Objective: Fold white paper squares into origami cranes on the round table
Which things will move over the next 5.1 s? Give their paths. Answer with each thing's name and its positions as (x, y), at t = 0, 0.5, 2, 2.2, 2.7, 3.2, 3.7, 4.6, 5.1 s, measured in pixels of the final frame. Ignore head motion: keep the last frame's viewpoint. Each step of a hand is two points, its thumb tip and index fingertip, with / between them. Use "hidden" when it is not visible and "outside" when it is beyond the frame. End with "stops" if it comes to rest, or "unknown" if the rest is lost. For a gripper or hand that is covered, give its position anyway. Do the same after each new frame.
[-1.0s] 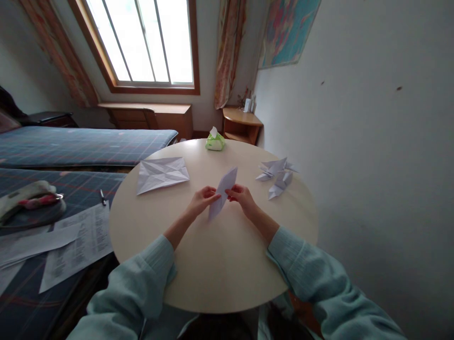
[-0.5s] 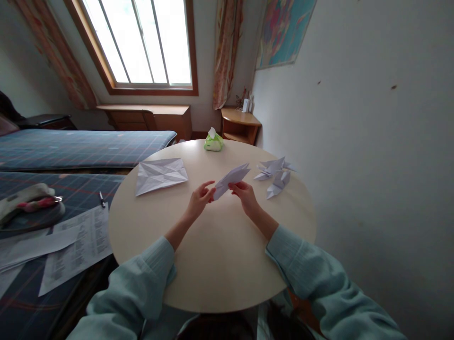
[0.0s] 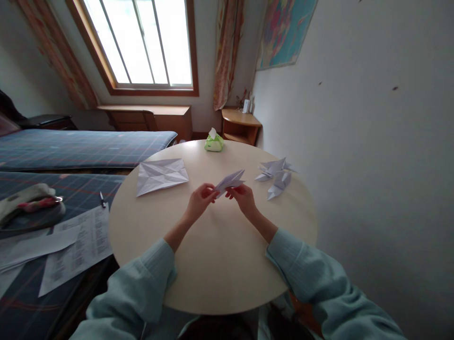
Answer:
white origami crane: (227, 183) (223, 184) (218, 188) (220, 191) (219, 195) (220, 205) (220, 207) (218, 207) (222, 209)
left hand: (219, 193)/(216, 190) (220, 194)/(215, 191) (220, 198)/(217, 200) (220, 200)/(218, 202) (219, 210)/(217, 183) (217, 195)/(216, 193) (216, 197)/(215, 198) (212, 197)/(212, 198) (215, 192)/(218, 194)
right hand: (225, 188)/(226, 188) (222, 193)/(223, 192) (227, 187)/(226, 183) (225, 188)/(225, 189) (224, 193)/(223, 194) (222, 195)/(222, 196) (222, 195)/(224, 199) (226, 197)/(226, 198) (219, 203)/(219, 200)

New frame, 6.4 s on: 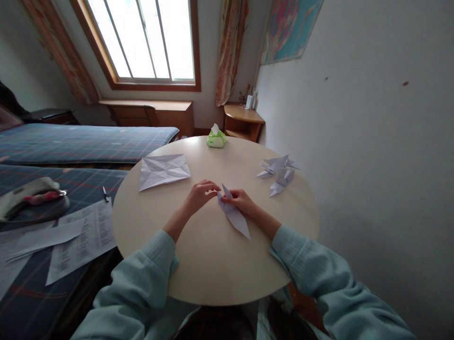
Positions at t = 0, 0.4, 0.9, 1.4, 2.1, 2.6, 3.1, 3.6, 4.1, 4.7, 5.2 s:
white origami crane: (231, 210) (232, 209) (232, 204) (232, 204) (232, 204) (231, 204) (232, 205) (231, 207) (231, 206) (226, 202) (224, 203)
right hand: (221, 200)/(224, 201) (222, 199)/(224, 200) (227, 190)/(228, 192) (225, 193)/(225, 194) (224, 193)/(226, 196) (224, 193)/(226, 196) (224, 193)/(227, 195) (225, 191)/(227, 193) (227, 189)/(228, 191) (227, 193)/(228, 193) (228, 193)/(231, 196)

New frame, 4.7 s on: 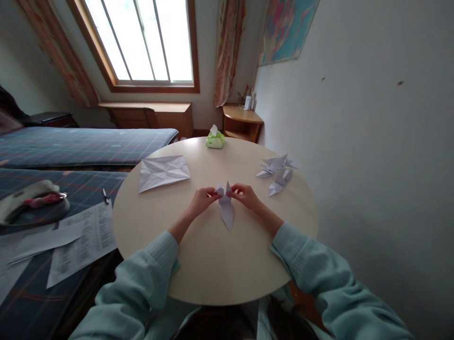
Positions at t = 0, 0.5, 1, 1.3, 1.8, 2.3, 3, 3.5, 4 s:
white origami crane: (226, 203) (224, 204) (223, 198) (225, 202) (226, 192) (222, 201) (225, 188) stops
left hand: (221, 195)/(219, 198) (220, 196)/(216, 198) (217, 197)/(215, 199) (218, 196)/(219, 195) (225, 198)/(220, 190) (220, 202)/(221, 185) (225, 201)/(222, 196) (221, 199)/(221, 199) (225, 198)/(219, 191)

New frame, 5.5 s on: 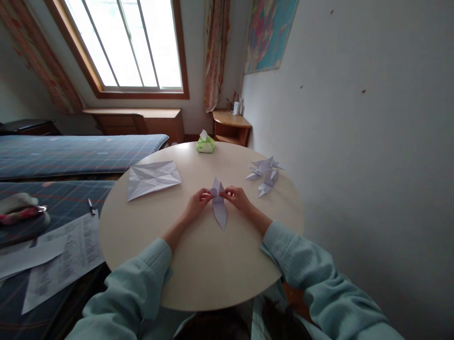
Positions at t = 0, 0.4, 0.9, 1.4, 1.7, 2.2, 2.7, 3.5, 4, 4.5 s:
white origami crane: (219, 201) (240, 171) (239, 175) (241, 172) stops
creased white paper square: (154, 178) (154, 178) (154, 178) (149, 178) (148, 177) (155, 162) (198, 187) (208, 212) (207, 199) (210, 200)
left hand: (213, 196)/(212, 195) (210, 191)/(208, 192) (208, 195)/(208, 194) (164, 187)/(166, 186) (160, 188)/(161, 189) (151, 176)/(152, 174) (192, 203)/(195, 203) (193, 203)/(189, 186) (194, 199)/(190, 191) (196, 205)/(206, 194)
right hand: (219, 193)/(222, 198) (246, 163)/(247, 166) (247, 170)/(248, 168) (235, 181)/(231, 179) (224, 193)/(221, 194) (224, 192)/(222, 193) (234, 174)/(227, 179) (233, 198)/(230, 194) (230, 187)/(238, 175) (231, 196)/(226, 188)

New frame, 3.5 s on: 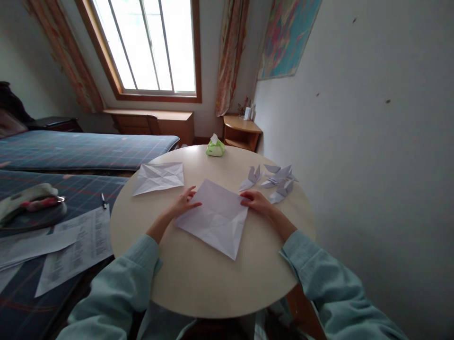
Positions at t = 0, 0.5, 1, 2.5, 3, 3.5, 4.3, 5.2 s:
creased white paper square: (215, 216) (215, 203) (218, 205) (221, 212) (222, 205) (222, 207) (223, 209) (218, 217)
left hand: (201, 205)/(197, 188) (202, 202)/(198, 193) (203, 208)/(214, 197) (196, 243)/(212, 211) (205, 215)/(209, 213) (205, 212)/(200, 199) (210, 221)/(226, 216) (213, 218)/(218, 208)
right hand: (241, 204)/(238, 199) (239, 193)/(247, 181) (239, 202)/(235, 193) (242, 213)/(235, 205) (244, 217)/(239, 214) (243, 213)/(250, 217) (241, 218)/(229, 213) (232, 241)/(222, 237)

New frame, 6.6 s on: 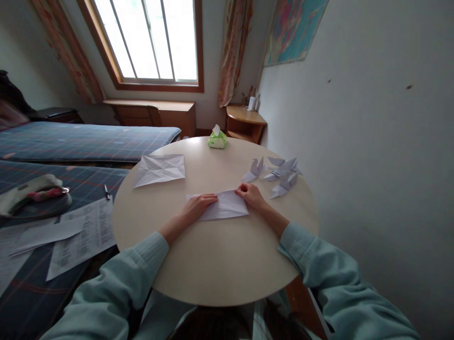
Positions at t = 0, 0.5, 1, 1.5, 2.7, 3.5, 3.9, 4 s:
creased white paper square: (219, 206) (218, 207) (215, 208) (213, 208) (209, 214) (225, 206) (223, 211) (223, 211)
left hand: (212, 203)/(220, 202) (210, 201)/(216, 200) (209, 201)/(215, 199) (211, 202)/(219, 196) (214, 207)/(213, 197) (213, 207)/(214, 212) (210, 208)/(220, 210) (212, 209)/(222, 207)
right hand: (236, 192)/(238, 193) (232, 201)/(230, 199) (230, 211)/(220, 211) (223, 217)/(219, 212) (235, 209)/(235, 208) (255, 184)/(238, 188) (237, 203)/(239, 188) (236, 206)/(239, 187)

